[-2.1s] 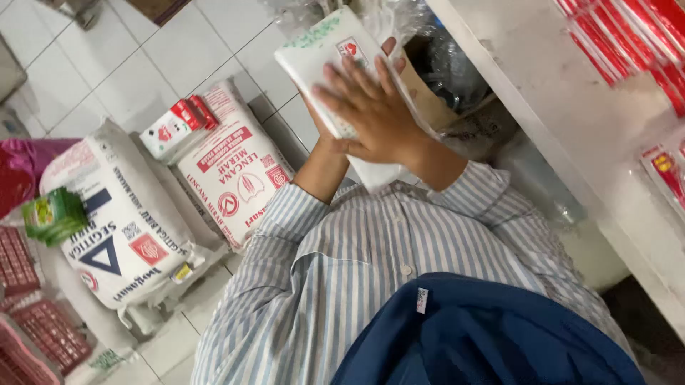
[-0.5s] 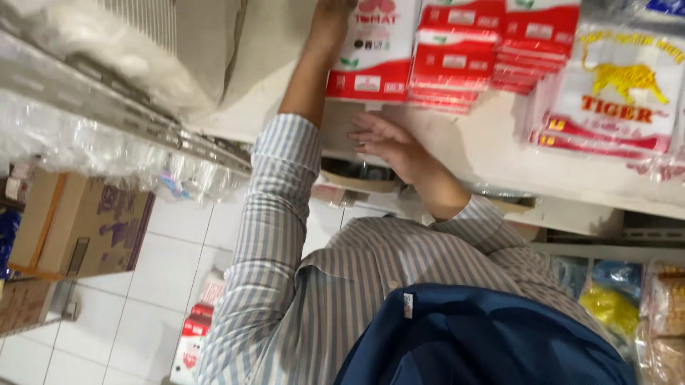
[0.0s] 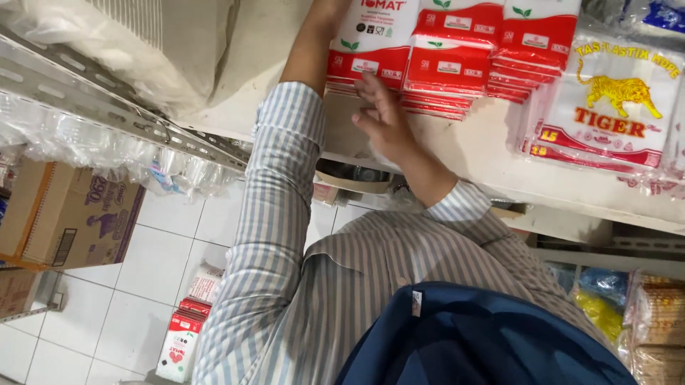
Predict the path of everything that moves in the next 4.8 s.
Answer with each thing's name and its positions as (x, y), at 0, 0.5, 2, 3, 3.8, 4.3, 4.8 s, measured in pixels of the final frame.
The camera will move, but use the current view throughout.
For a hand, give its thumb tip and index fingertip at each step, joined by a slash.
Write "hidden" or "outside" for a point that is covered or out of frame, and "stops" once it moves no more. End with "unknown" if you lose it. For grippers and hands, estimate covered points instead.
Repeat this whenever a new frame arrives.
white and red Tomat plastic bag pack: (180, 348) (180, 348) (180, 348) (194, 364) outside outside (154, 358)
right hand: (357, 119)/(365, 74) (348, 116)/(336, 111) (228, 329)/(221, 321) (201, 347)/(196, 347) outside outside (232, 362)/(192, 364)

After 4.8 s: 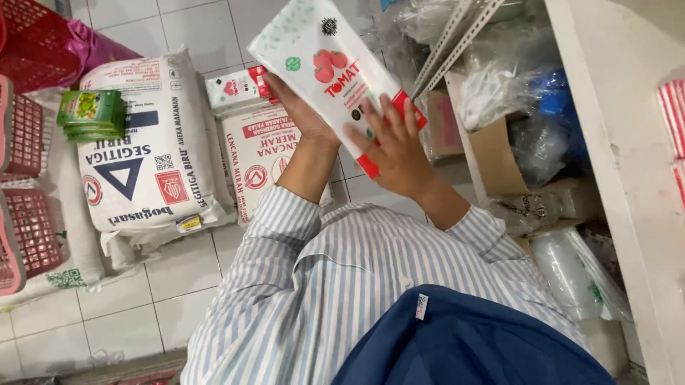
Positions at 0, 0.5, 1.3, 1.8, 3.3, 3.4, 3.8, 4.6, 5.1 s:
white and red Tomat plastic bag pack: (336, 80) (367, 90) (474, 129) (506, 101) hidden outside outside hidden hidden
left hand: (259, 76)/(306, 37) (297, 90)/(361, 31) (417, 93)/(480, 88) (459, 38)/(522, 28) unknown
right hand: (360, 170)/(349, 130) (432, 133)/(418, 109) (503, 112)/(560, 65) (477, 192)/(507, 161) (594, 188)/(608, 178) (585, 190)/(594, 178) (547, 196)/(554, 182) (365, 161)/(361, 148) (269, 146)/(263, 133)

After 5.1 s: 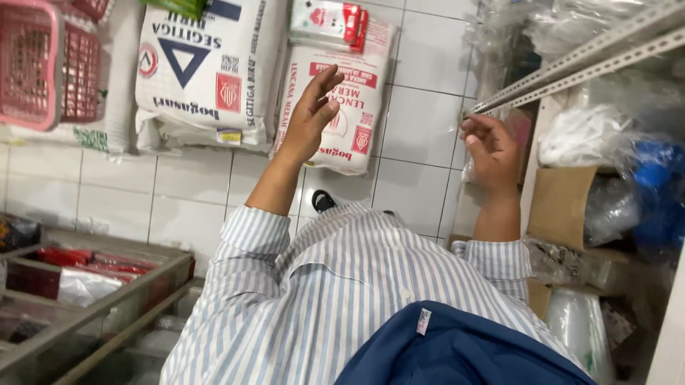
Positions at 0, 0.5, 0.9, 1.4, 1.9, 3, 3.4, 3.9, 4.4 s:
white and red Tomat plastic bag pack: (323, 20) (323, 20) (323, 20) outside (325, 2) outside (420, 44) (444, 81) (480, 98)
left hand: (336, 100)/(332, 64) outside outside (302, 42)/(292, 45) (306, 42)/(299, 40) outside (355, 11)/outside (387, 51)/(447, 37) (414, 74)/(481, 61)
right hand: (468, 136)/(470, 117) (400, 1)/outside (347, 14)/(341, 1) (333, 21)/outside outside (394, 34)/(396, 2) (369, 73)/outside (408, 164)/(434, 109) (488, 171)/(519, 153)

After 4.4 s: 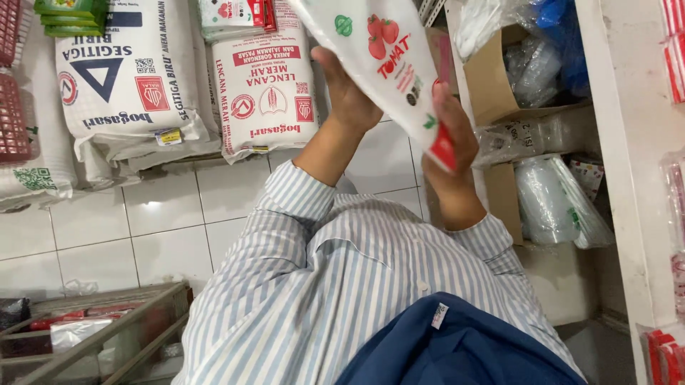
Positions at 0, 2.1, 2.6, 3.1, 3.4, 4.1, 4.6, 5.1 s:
white and red Tomat plastic bag pack: (385, 59) hidden outside outside hidden hidden hidden hidden
white and red Tomat plastic bag pack: (233, 12) (233, 12) (233, 12) (233, 12) (233, 12) (233, 12) (233, 12) (246, 47)
right hand: (424, 123)/(442, 95) outside (606, 143)/(636, 105) (650, 139)/outside (613, 121)/(649, 86) (312, 65)/(303, 53) (254, 65)/(254, 58) (256, 52)/(257, 37)

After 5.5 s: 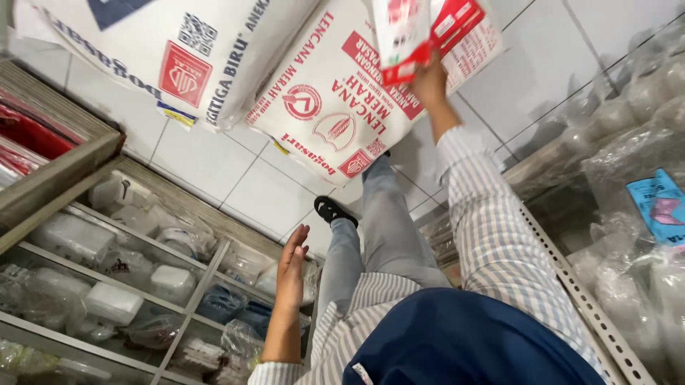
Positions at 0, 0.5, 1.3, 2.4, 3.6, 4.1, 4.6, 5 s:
white and red Tomat plastic bag pack: (402, 24) (298, 271) outside outside outside outside outside outside
left hand: (298, 247)/(300, 228) (245, 309)/(283, 264) outside outside outside outside outside outside
right hand: (418, 66)/(429, 45) (369, 285)/(358, 255) outside outside outside outside outside outside

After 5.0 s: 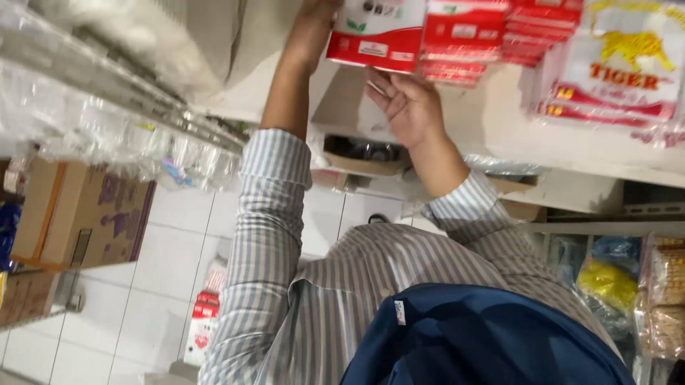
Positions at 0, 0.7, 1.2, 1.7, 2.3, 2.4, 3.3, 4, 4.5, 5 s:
white and red Tomat plastic bag pack: (378, 16) (405, 27) hidden hidden hidden hidden hidden hidden hidden hidden
white and red Tomat plastic bag pack: (202, 333) (202, 333) (202, 333) (202, 333) (202, 333) (202, 333) (172, 378) outside outside outside
left hand: outside (352, 59)/(337, 22) (223, 279)/(222, 262) outside outside outside outside outside outside outside/(226, 317)
right hand: (399, 79)/(389, 60) (372, 140)/(359, 124) (286, 212)/(274, 208) (205, 338)/(193, 340) (237, 353)/(235, 347) (244, 345)/(241, 337) (231, 342)/(230, 339) outside outside (284, 374)/(252, 344)

